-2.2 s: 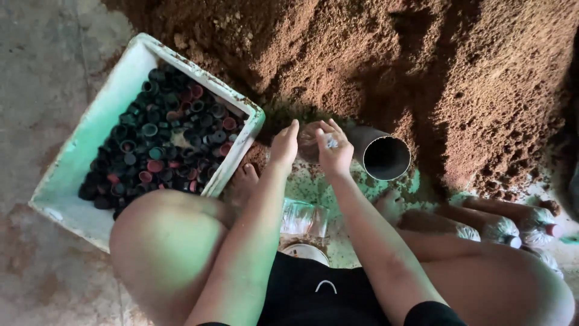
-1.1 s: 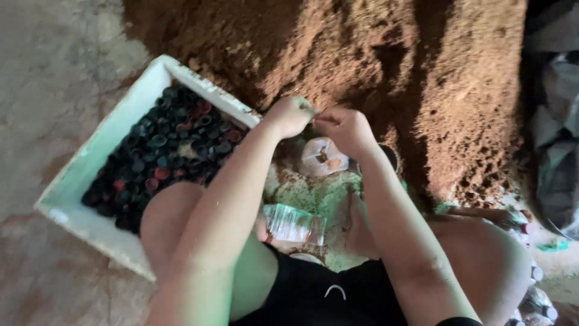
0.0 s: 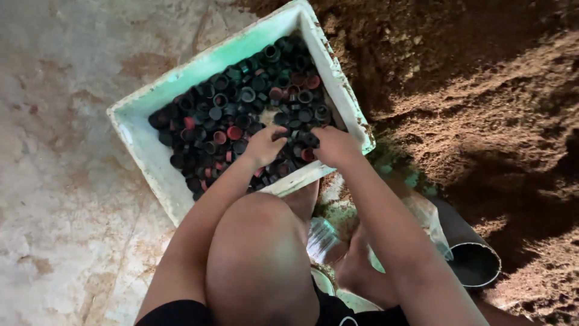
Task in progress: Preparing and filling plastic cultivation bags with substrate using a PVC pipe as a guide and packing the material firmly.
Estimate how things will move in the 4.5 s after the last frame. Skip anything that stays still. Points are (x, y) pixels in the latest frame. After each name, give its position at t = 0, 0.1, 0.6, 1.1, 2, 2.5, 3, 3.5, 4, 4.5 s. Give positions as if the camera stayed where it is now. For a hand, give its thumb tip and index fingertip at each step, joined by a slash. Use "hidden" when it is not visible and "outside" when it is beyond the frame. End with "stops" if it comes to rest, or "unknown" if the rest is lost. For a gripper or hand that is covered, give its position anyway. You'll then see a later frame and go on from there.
black plastic neck ring: hidden hidden hidden hidden hidden hidden hidden (313, 136) (340, 139) (508, 234)
left hand: (286, 140)/(285, 132) (287, 141)/(284, 131) (287, 149)/(286, 133) (284, 146)/(286, 135) (286, 143)/(288, 128) (288, 144)/(292, 130) (287, 147)/(288, 137) (294, 147)/(295, 125) (334, 152)/(331, 147) (488, 249)/(519, 215)
right hand: (315, 148)/(315, 139) (311, 141)/(308, 126) (303, 144)/(295, 133) (305, 142)/(304, 135) (306, 138)/(301, 132) (300, 125)/(309, 125) (304, 132)/(312, 134) (304, 137)/(312, 140) (346, 146)/(345, 147) (524, 234)/(517, 234)

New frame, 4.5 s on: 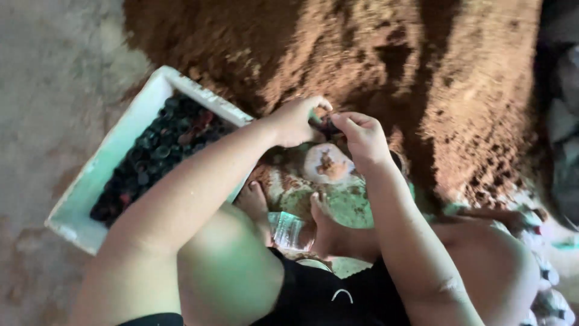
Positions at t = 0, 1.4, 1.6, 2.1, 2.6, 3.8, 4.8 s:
clear plastic bag filled with substrate: (327, 164) (315, 166) (315, 166) (319, 165) (318, 167) (318, 165) (314, 159)
black plastic neck ring: (329, 127) (351, 162) (349, 173) hidden hidden (330, 164) hidden
left hand: (325, 144)/(329, 112) (320, 158)/(318, 157) (320, 153)/(315, 159) (326, 171)/(334, 148) (327, 151)/(332, 140) (319, 158)/(327, 156) (321, 173)/(306, 142)
right hand: (334, 120)/(333, 123) (349, 172)/(343, 160) (339, 189)/(344, 176) (336, 186)/(340, 185) (340, 171)/(339, 171) (325, 173)/(326, 163) (323, 169)/(323, 168)

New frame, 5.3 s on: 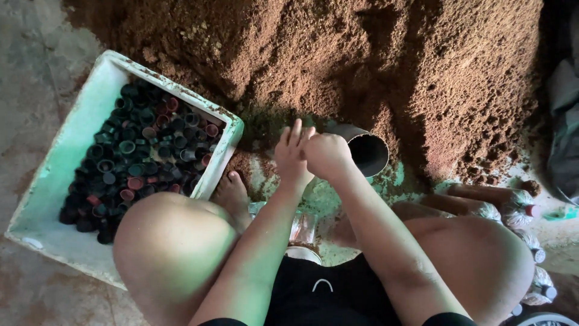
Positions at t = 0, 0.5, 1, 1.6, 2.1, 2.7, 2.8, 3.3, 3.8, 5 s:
clear plastic bag filled with substrate: (308, 152) (319, 148) (319, 149) (319, 149) (317, 143) (316, 143) (316, 144) (317, 145) (312, 148) (317, 148)
black plastic neck ring: hidden hidden (322, 144) (319, 151) (320, 150) (320, 149) (321, 150) (318, 152) (308, 152) (316, 156)
left hand: (318, 149)/(320, 125) (316, 155)/(324, 144) (316, 150)/(318, 141) (320, 149)/(318, 142) (324, 155)/(320, 140) (326, 158)/(321, 135) (324, 157)/(320, 137) (322, 160)/(320, 144) (317, 164)/(313, 146) (319, 162)/(324, 144)
right hand: (317, 160)/(316, 135) (325, 152)/(335, 143) (308, 143)/(318, 139) (320, 160)/(320, 146) (316, 160)/(320, 145) (325, 146)/(325, 146) (318, 160)/(330, 150) (317, 155)/(328, 160) stops

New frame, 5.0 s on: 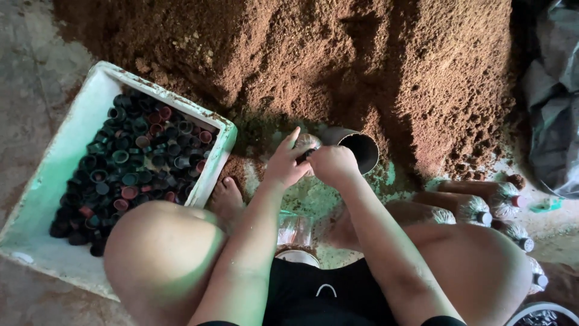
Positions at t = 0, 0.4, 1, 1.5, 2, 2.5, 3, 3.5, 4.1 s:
right hand: (310, 157)/(320, 164) (311, 158)/(324, 164) (301, 158)/(321, 166) (309, 153)/(314, 162) (308, 154)/(313, 163) (312, 157)/(315, 165) (315, 162)/(321, 167) (329, 150)/(328, 160) (323, 157)/(316, 145)

